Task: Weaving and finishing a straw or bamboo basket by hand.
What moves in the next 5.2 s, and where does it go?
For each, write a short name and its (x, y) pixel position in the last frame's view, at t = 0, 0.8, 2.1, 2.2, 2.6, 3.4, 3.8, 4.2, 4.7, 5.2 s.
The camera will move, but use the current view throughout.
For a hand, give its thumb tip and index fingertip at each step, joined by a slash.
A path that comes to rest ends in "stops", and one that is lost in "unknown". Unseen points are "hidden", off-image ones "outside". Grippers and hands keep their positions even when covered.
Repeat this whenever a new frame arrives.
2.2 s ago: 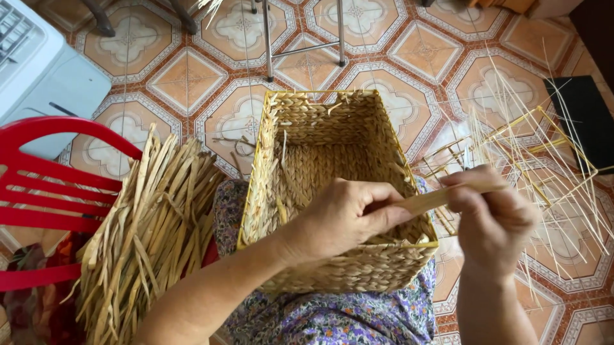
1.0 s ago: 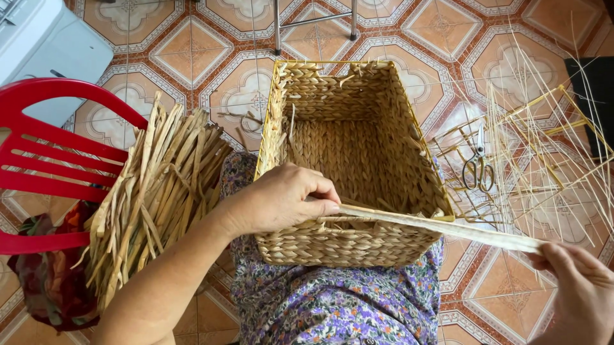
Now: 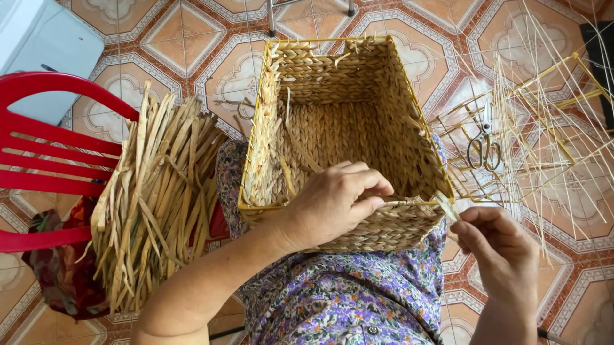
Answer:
long flat straw strip: (444, 206) (435, 214) (420, 202) (417, 199) (438, 205) (467, 162) (476, 42) (467, 59) (510, 69) (529, 51)
left hand: (390, 206)/(388, 196) (410, 206)/(414, 198) (416, 207)/(406, 200) (410, 210)/(407, 202) (417, 203)/(407, 203) (420, 208)/(406, 206) (416, 202)/(401, 206) (419, 197)/(403, 201) (418, 200)/(407, 200) (421, 199)/(410, 195)
right hand: (460, 231)/(461, 218) (458, 220)/(461, 216) (422, 212)/(422, 204) (421, 208)/(425, 199) (442, 217)/(450, 192) (474, 136)/(441, 128) (469, 54)/(458, 63) outside/(487, 4) (494, 58)/(486, 74) (455, 100)/(447, 109)

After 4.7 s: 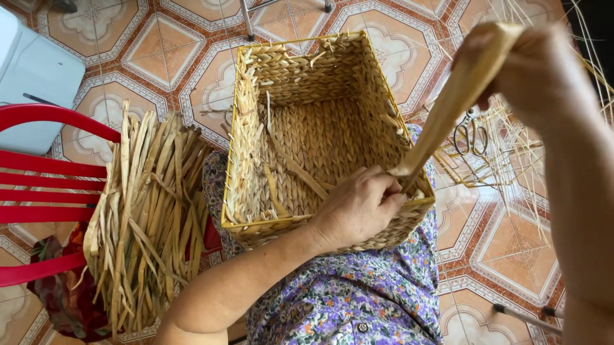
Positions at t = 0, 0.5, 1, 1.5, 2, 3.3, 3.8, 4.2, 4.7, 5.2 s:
long flat straw strip: (480, 62) (498, 42) (460, 48) (499, 57) (491, 60) (448, 284) (519, 256) (462, 77) (500, 70) (491, 65)
left hand: (402, 201)/(392, 201) (404, 200)/(394, 197) (404, 197)/(392, 195) (403, 199)/(391, 193) (403, 201)/(390, 192) (400, 201)/(386, 209) (400, 215)/(397, 207) (408, 212)/(397, 208) (416, 208)/(408, 201) (415, 216)/(401, 204)
right hand: (464, 52)/(458, 68) (430, 97)/(425, 106) (405, 136)/(409, 145) (401, 168)/(401, 163) (395, 193)/(400, 194) (434, 276)/(409, 252) unknown

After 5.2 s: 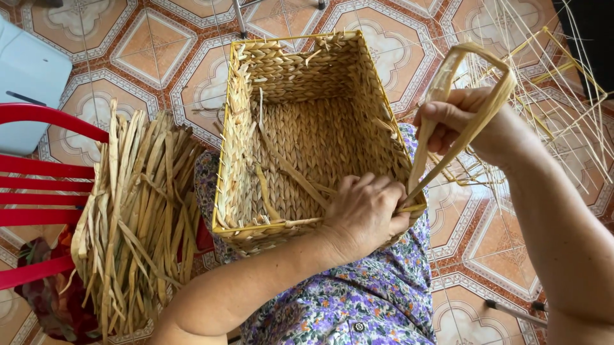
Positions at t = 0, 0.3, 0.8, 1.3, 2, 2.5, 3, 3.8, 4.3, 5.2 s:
long flat straw strip: (480, 65) (470, 72) (441, 81) (401, 119) (402, 121) (453, 276) (483, 273) (430, 53) (460, 62) (414, 115)
left hand: (407, 217)/(392, 205) (407, 215)/(395, 195) (400, 216)/(395, 197) (402, 202)/(399, 204) (399, 199)/(392, 200) (397, 201)/(386, 204) (402, 208)/(397, 206) (404, 194)/(390, 196) (406, 191)/(396, 190) (405, 203)/(393, 193)
right hand: (429, 108)/(421, 122) (415, 117)/(414, 132) (401, 131)/(402, 150) (443, 184)/(448, 171) (411, 222)/(414, 220) (457, 280)/(442, 254) unknown

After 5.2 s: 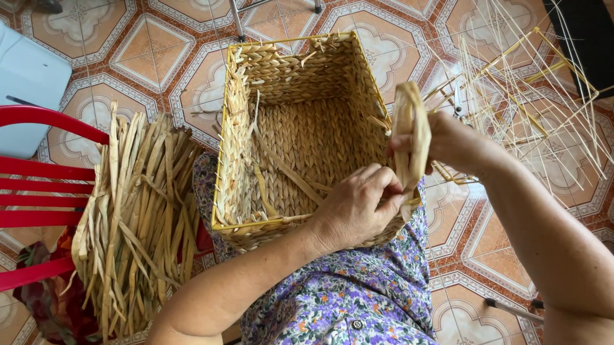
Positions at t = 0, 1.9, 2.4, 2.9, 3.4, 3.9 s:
long flat straw strip: (411, 115) (493, 159) (460, 63) (491, 75) (501, 69) (455, 75)
left hand: (403, 201)/(391, 192) (399, 206)/(396, 199) (412, 207)/(398, 195) (419, 199)/(405, 192) (419, 191)/(407, 187) (416, 193)/(406, 183)

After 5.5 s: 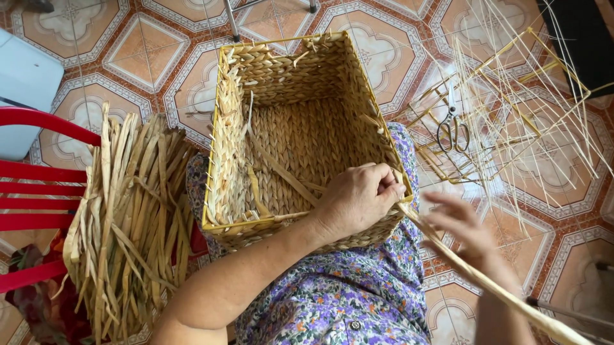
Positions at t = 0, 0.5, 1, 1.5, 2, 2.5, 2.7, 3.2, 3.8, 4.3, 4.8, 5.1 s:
rectangular woven straw basket: (301, 142) (303, 140) (301, 141) (305, 138) (305, 139) (303, 139) (304, 139) (304, 141) (307, 140) (277, 149) (282, 106) (334, 113)
long flat straw strip: (485, 283) (502, 194) (493, 76) (492, 130) (462, 131) (425, 120) (414, 123) (509, 264) (502, 157) (341, 86) (323, 72) (361, 71)
left hand: (403, 188)/(387, 191) (405, 202)/(396, 199) (407, 200)/(396, 196) (406, 209)/(393, 193) (403, 210)/(399, 186) (414, 203)/(403, 197) (412, 200)/(401, 196) (412, 204)/(399, 202) (413, 212)/(404, 200) (361, 192)/(352, 186) (192, 168)/(204, 167) (195, 106)/(213, 116)

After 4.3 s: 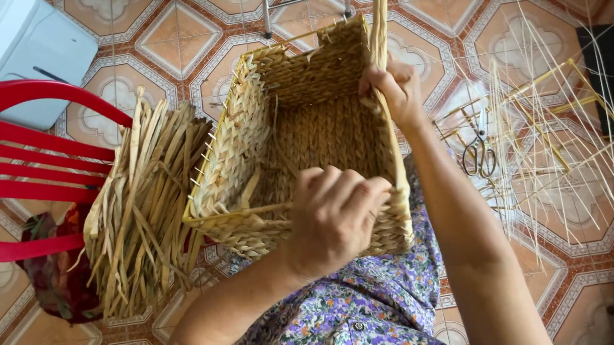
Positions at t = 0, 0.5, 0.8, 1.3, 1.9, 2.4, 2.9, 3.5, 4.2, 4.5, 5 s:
rectangular woven straw basket: (309, 144) (326, 102) (368, 117) (353, 120) (355, 116) (349, 115) (350, 115) (351, 117) (342, 117) stops
long flat straw strip: (381, 91) (372, 74) (402, 80) (380, 119) (329, 33) (311, 56) (274, 79) (270, 86) (265, 100) (275, 105) (268, 228)
left hand: (391, 195)/(382, 188) (239, 148)/(244, 150) (236, 92)/(249, 105) (239, 139)/(253, 136) (255, 148)/(254, 142) (260, 147)/(254, 141) (264, 152)/(253, 141) (265, 155)/(250, 141) (241, 153)/(245, 145) (249, 149)/(252, 145) (243, 143)/(248, 140)
right hand: (374, 70)/(362, 86) (403, 32)/(393, 68) (370, 87)/(371, 101) (361, 115)/(359, 120) (351, 7)/outside (319, 31)/(322, 40) (278, 65)/(276, 82) (277, 76)/(280, 92) (283, 113)/(298, 108) (256, 160)/(256, 146) (295, 322)/(294, 312)

